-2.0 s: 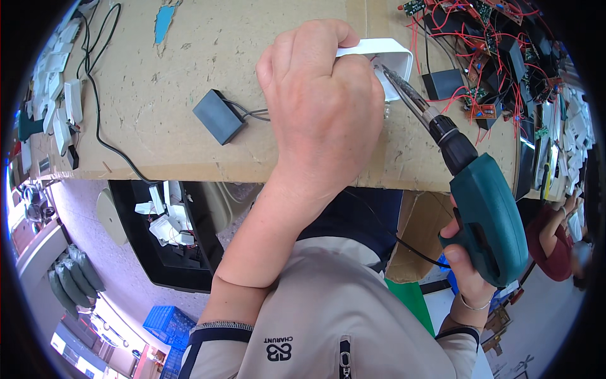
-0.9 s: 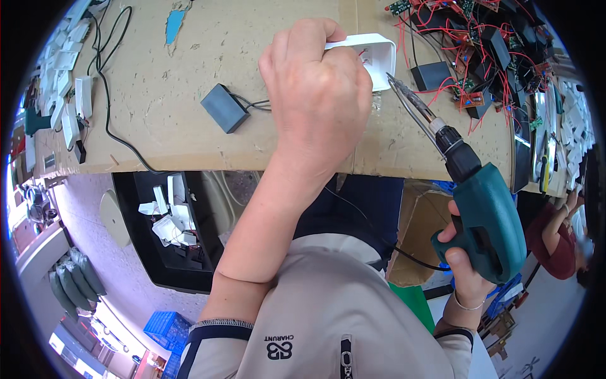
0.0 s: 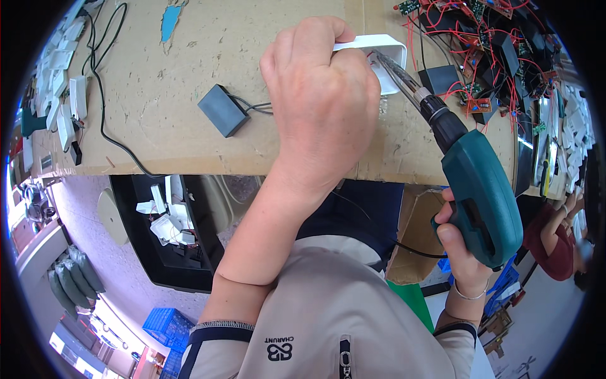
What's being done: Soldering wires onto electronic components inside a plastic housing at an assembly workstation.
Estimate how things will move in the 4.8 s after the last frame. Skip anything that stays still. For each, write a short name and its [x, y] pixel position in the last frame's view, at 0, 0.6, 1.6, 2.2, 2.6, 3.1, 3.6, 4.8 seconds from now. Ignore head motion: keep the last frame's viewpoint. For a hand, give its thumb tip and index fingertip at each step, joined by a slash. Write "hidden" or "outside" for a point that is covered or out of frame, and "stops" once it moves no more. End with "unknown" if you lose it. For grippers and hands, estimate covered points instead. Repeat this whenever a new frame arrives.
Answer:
green soldering gun: [473, 185] [475, 187] [494, 221] [493, 219] [495, 220] [497, 243] [491, 269] [510, 203]
white plastic housing: [377, 63] [377, 63] [374, 61] [374, 62] [370, 58] [357, 57] [112, 212] hidden
black module with circuit board and wires: [223, 111] [223, 111] [223, 111] [223, 111] [223, 111] [216, 112] [145, 218] hidden
left hand: [357, 70]/[354, 67] [357, 67]/[356, 64] [353, 64]/[355, 57] [353, 64]/[355, 55] [352, 57]/[349, 50] [339, 99]/[321, 29] [126, 241]/[102, 199] unknown
right hand: [432, 227]/[466, 179] [433, 230]/[463, 183] [456, 263]/[482, 209] [454, 262]/[486, 201] [458, 264]/[483, 203] [461, 278]/[491, 218] [453, 295]/[493, 244] [518, 223]/[522, 191]

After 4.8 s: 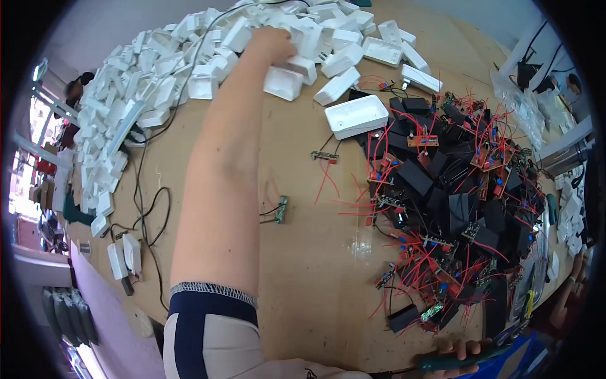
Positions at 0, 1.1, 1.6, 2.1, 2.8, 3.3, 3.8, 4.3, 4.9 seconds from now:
green soldering gun: [469, 358] [489, 329] [491, 343] [522, 370] [521, 344] hidden hidden hidden hidden
heap of white plastic housings: [284, 38] [217, 72] [217, 72] [217, 72] [203, 74] [169, 72] [173, 94] [170, 94] [160, 81]
left hand: [295, 52]/[287, 35] [268, 329]/[269, 300] [269, 365]/[282, 344] [207, 84]/[204, 75] [226, 74]/[217, 73] [192, 66]/[173, 63] [153, 71]/[139, 79] [195, 91]/[197, 88] [185, 90]/[176, 82]
right hand: [475, 369]/[481, 347] [481, 345]/[491, 311] [481, 359]/[493, 330] outside/[510, 367] [510, 354]/[522, 349] [509, 349]/[521, 343] [520, 342]/[514, 323] [512, 319]/[518, 294] [494, 326]/[507, 312]

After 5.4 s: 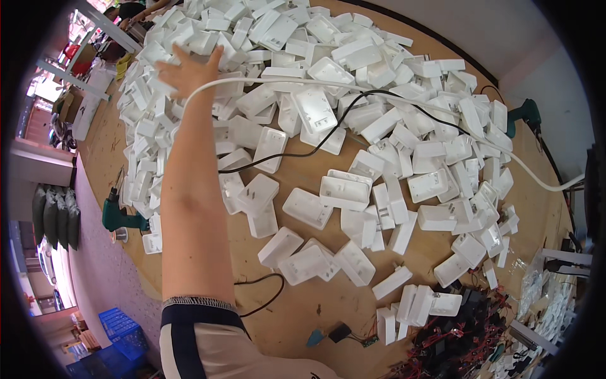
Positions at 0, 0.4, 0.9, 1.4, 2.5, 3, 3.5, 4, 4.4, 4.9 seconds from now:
light grey power strip: [195, 167] [195, 167] [195, 167] [195, 167] [195, 167] [195, 167] [204, 150] [205, 155] stops
heap of white plastic housings: [327, 199] [320, 197] [305, 202] [321, 193] [371, 272] [359, 286] [359, 286] [359, 286] [359, 286] [354, 273]
left hand: [218, 52]/[175, 47] [276, 97]/[264, 69] [286, 133]/[289, 112] [236, 74]/[212, 76] [374, 239]/[385, 201] [240, 213]/[251, 203] [196, 159]/[193, 156] [241, 200]/[230, 187] [247, 186]/[219, 168] [248, 142]/[227, 125]

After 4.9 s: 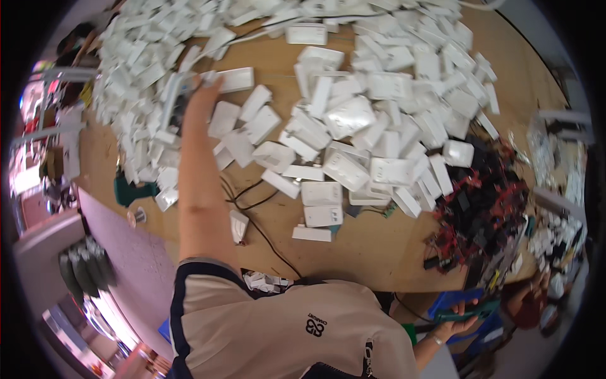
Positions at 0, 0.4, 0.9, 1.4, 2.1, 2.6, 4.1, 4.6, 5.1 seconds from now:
green soldering gun: [483, 310] [475, 308] [475, 305] [473, 313] [468, 316] [475, 314] hidden hidden [486, 296]
heap of white plastic housings: [346, 142] [345, 138] [359, 165] [376, 181] [378, 171] [362, 195] [357, 190] [358, 183] [359, 197]
left hand: [220, 80]/[198, 77] [281, 96]/[269, 64] [341, 149]/[344, 121] [398, 154]/[398, 137] [447, 103]/[441, 96] [424, 161]/[428, 134] [314, 79]/[309, 67] [311, 78]/[314, 64] [230, 249]/[232, 234]
right hand: [474, 316]/[480, 297] [466, 319]/[474, 298] [468, 315]/[477, 291] [466, 321]/[475, 299] [461, 325]/[470, 305] [465, 323]/[475, 302] [488, 288]/[494, 269] [494, 279]/[500, 257] [479, 305]/[493, 285]

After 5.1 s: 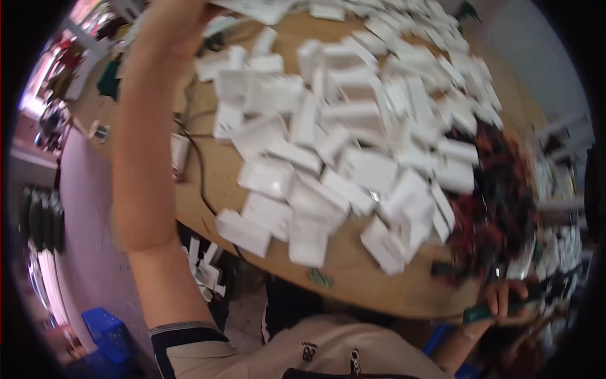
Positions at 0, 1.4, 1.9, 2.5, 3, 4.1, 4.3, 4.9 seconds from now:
green soldering gun: [526, 297] [456, 367] [462, 353] [469, 330] [470, 327] [461, 340] stops
black module with circuit board and wires: hidden hidden hidden hidden hidden [326, 209] [326, 209] [328, 222]
heap of white plastic housings: [336, 142] [336, 142] [336, 142] [347, 148] [358, 138] [368, 125] [392, 155] [404, 164]
left hand: outside [352, 240]/[340, 235] [332, 229]/[333, 224] [304, 234]/[291, 220] [317, 205]/[294, 153] [348, 139]/[333, 100] [329, 195]/[326, 162] [328, 274]/[338, 266]
right hand: [515, 315]/[532, 276] [444, 377]/[462, 356] [450, 363]/[465, 341] [462, 340]/[461, 325] [464, 336]/[466, 320] [449, 354]/[460, 330] stops

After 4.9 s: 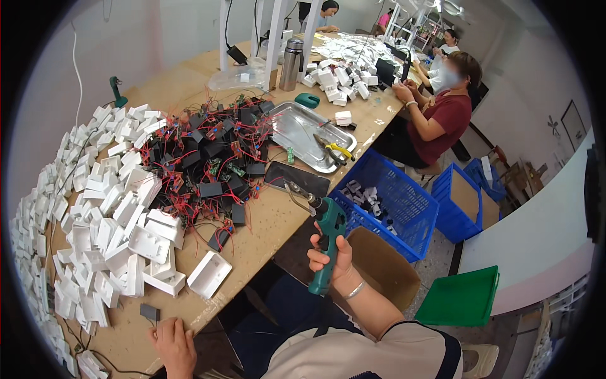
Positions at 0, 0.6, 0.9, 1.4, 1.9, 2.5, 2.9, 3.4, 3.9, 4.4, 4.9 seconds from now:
green soldering gun: [329, 220] [316, 216] [319, 216] [317, 215] [303, 220] [235, 279] [236, 278] [238, 276] [235, 280] [252, 271] [262, 243]
black module with circuit board and wires: [150, 312] [151, 316] [151, 316] [111, 311] [151, 325] [172, 324] [170, 324] [171, 325] [171, 323] [175, 330] [175, 324]
left hand: [184, 333]/[177, 323] [180, 352]/[178, 341] [176, 356]/[175, 344] [69, 309]/[69, 304] [145, 322]/[143, 319] [209, 322]/[206, 320] [205, 319]/[200, 318] [210, 318]/[208, 313] [209, 316]/[207, 315] [183, 317]/[182, 314] [210, 303]/[206, 300]
right hand: [343, 237]/[316, 224] [330, 232]/[301, 226] [332, 233]/[303, 221] [331, 232]/[299, 228] [319, 239]/[287, 226] [251, 294]/[216, 288] [250, 294]/[219, 290] [250, 292]/[222, 286] [248, 295]/[220, 291] [274, 286]/[235, 291] [278, 257]/[248, 241]

